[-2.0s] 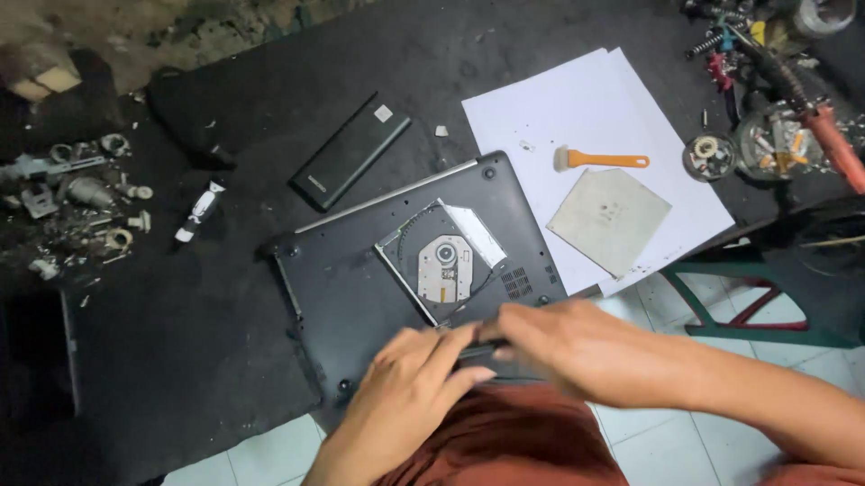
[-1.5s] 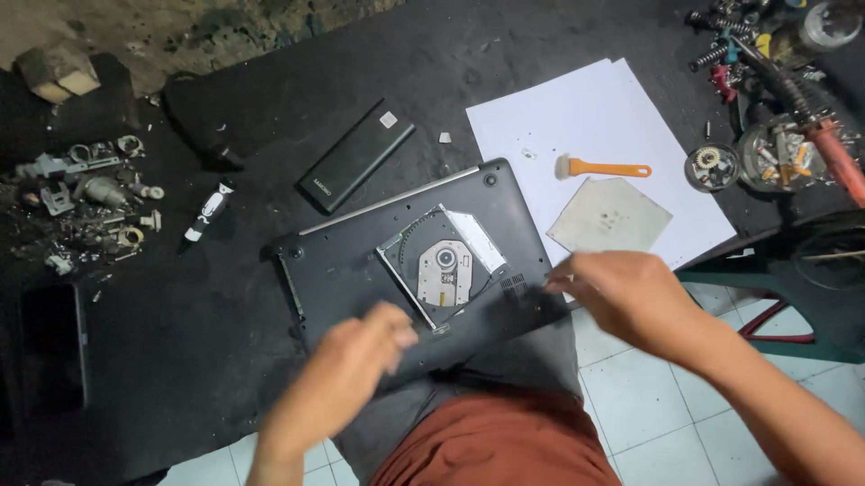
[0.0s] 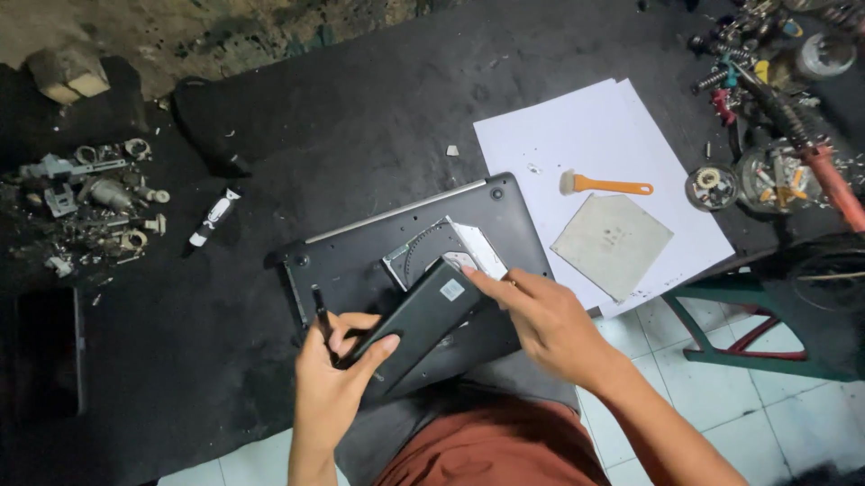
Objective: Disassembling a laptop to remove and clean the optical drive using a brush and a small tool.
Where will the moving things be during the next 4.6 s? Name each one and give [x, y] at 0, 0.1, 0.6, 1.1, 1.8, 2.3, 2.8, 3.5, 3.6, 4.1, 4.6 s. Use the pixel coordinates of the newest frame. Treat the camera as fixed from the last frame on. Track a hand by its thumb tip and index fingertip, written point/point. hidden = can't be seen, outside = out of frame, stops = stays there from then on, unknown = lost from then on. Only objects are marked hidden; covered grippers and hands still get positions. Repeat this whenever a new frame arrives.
black precision screwdriver: [323, 321] [326, 321] [315, 317] [322, 315] [315, 324] [311, 323] [304, 324] stops
right hand: [518, 298]/[471, 272] [518, 302]/[471, 274] [571, 195]/[517, 177] [538, 188]/[521, 188] [466, 287]/[460, 273] [504, 239]/[495, 255] [503, 264]/[507, 253] [512, 267]/[507, 263] [512, 267]/[506, 261] [509, 268]/[502, 253] [477, 270]/[498, 262]

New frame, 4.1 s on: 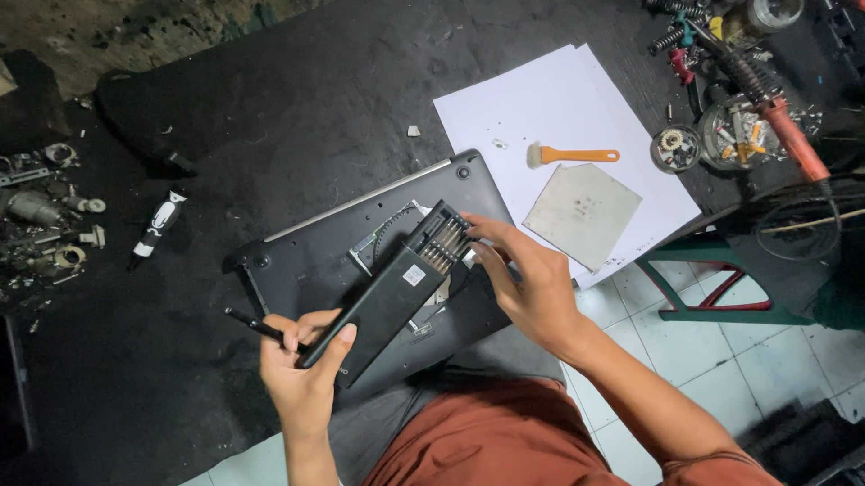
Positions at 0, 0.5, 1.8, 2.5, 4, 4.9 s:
black precision screwdriver: [264, 328] [264, 329] [253, 327] [239, 115] [440, 330] [427, 356]
dark rectangular screwdriver bit case: [380, 304] [380, 304] [365, 309] [331, 132] [329, 144] [329, 144]
left hand: [346, 331]/[297, 346] [347, 329]/[298, 346] [333, 325]/[287, 345] [302, 117]/[262, 133] [431, 348]/[447, 322] [450, 360]/[424, 352]
right hand: [480, 248]/[472, 233] [447, 253]/[468, 243] [513, 232]/[506, 249] [571, 255]/[564, 252] [499, 306]/[509, 295] [467, 343]/[454, 333]

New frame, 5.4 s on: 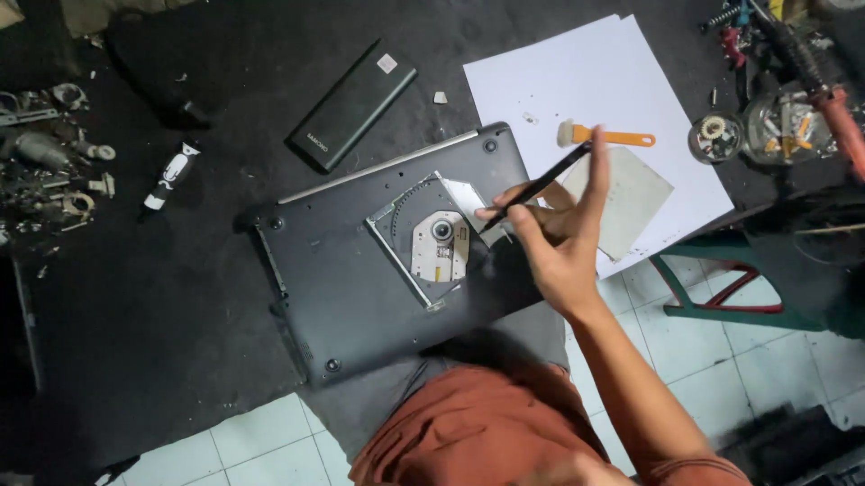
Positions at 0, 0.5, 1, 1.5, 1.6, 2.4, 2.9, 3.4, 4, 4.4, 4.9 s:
black precision screwdriver: [539, 184] [506, 189] [482, 201] [470, 205] [471, 205] [472, 207] [471, 204] [476, 206] [481, 201] [479, 208] [493, 203]
left hand: [504, 419]/[528, 411] [439, 267]/[416, 208] [439, 266]/[411, 206] stops
right hand: [514, 204]/[601, 135] [485, 208]/[541, 167] [477, 219]/[510, 190] [464, 221]/[480, 193] [465, 219]/[485, 189] [468, 222]/[482, 188] [451, 227]/[474, 171] [458, 221]/[487, 175] [472, 215]/[500, 173] [456, 226]/[492, 181] [476, 216]/[518, 178]

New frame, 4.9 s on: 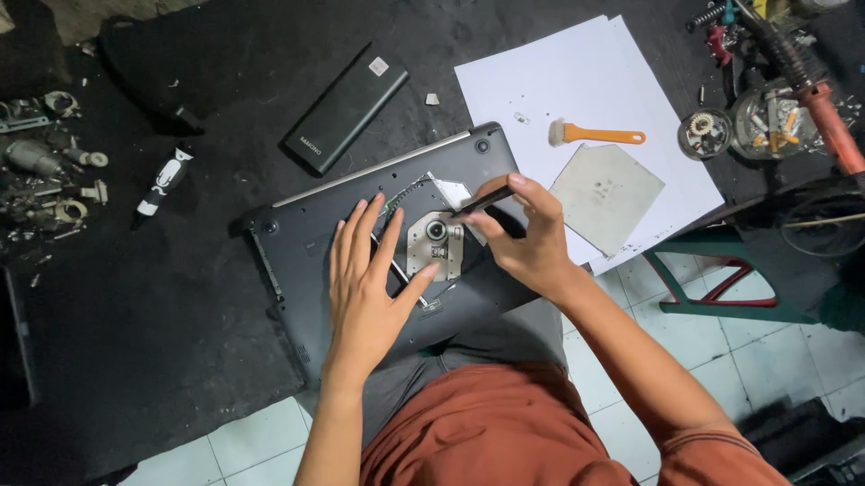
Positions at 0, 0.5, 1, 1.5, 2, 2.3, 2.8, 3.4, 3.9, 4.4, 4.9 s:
black precision screwdriver: [485, 201] [529, 180] [501, 194] [480, 205] [511, 180] [525, 193] [506, 208] [600, 168] stops
left hand: [437, 267]/[401, 211] [439, 266]/[403, 210] [440, 267]/[406, 213] [437, 268]/[406, 214] [437, 270]/[403, 214] [431, 267]/[417, 239] [427, 264]/[421, 260] [485, 121]/[481, 114] [492, 100]/[493, 99] [492, 89]/[491, 89] [427, 205]/[436, 181]
right hand: [470, 215]/[509, 175] [505, 197]/[593, 145] [481, 210]/[545, 160] [463, 218]/[503, 173] [485, 200]/[561, 138] [500, 213]/[579, 151] [484, 229]/[558, 169] [578, 181]/[656, 129] [574, 186]/[647, 132] [575, 184]/[650, 130] [574, 185]/[656, 131]

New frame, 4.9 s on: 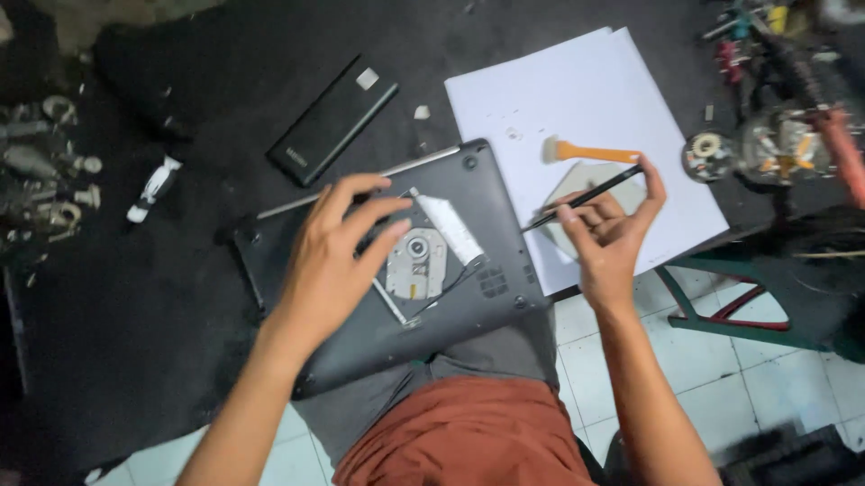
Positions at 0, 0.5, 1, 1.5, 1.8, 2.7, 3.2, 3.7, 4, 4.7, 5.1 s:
black precision screwdriver: [585, 197] [584, 198] [584, 195] [594, 201] [578, 200] [465, 288] [460, 309] [455, 330] [499, 297] stops
optical drive laser carriage: [419, 269] [419, 269] [419, 269] [419, 269] [419, 269] [412, 298] [415, 290] [412, 302] [419, 277] [420, 272] [419, 281]
left hand: [402, 229]/[411, 206] [432, 317]/[408, 230] [438, 327]/[424, 244] [432, 321]/[407, 235] [421, 311]/[397, 233] [412, 313]/[398, 237] [418, 314]/[398, 239] [418, 315]/[403, 240] [423, 318]/[406, 243] [422, 318]/[403, 242] [425, 320]/[398, 236]
right hand: [563, 208]/[649, 158] [559, 211]/[632, 162] [561, 205]/[636, 161] [588, 193]/[664, 156] [573, 203]/[578, 177] [429, 355]/[412, 303] [431, 362]/[413, 296] [433, 356]/[413, 306] [433, 355]/[417, 276] [439, 339]/[422, 271] [440, 349]/[418, 279]

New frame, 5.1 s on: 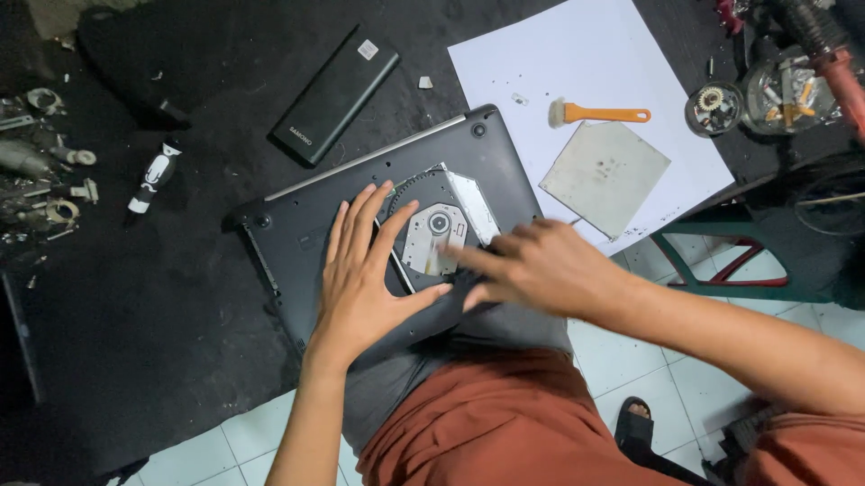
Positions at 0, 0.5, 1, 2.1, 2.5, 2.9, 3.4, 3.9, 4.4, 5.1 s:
optical drive laser carriage: [438, 250] [437, 254] [439, 241] [436, 242] [436, 240] [436, 240] [435, 259] [433, 268] [436, 249] [437, 256]
right hand: [467, 313]/[439, 245] [470, 314]/[441, 248] [470, 301]/[442, 234] [468, 311]/[436, 238] [472, 305]/[436, 235] [470, 308]/[436, 236] [468, 327]/[433, 257] [471, 332]/[436, 266] [472, 321]/[434, 248] [469, 317]/[436, 253]

